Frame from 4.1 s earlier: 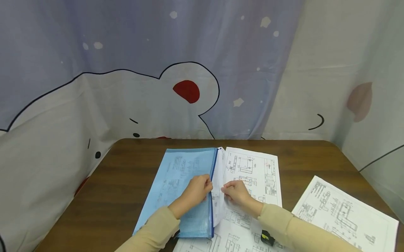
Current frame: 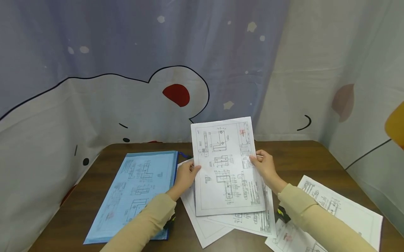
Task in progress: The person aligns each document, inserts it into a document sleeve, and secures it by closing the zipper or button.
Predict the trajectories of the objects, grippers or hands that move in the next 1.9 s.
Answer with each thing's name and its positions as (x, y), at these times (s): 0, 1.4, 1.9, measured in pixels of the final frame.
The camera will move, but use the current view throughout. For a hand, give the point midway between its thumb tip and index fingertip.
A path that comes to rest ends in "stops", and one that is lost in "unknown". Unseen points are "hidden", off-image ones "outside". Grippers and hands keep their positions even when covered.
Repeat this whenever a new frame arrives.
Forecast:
white technical drawing sheet: (226, 165) (210, 192) (220, 170)
left hand: (198, 165) (188, 175) (176, 154)
right hand: (248, 156) (232, 160) (250, 148)

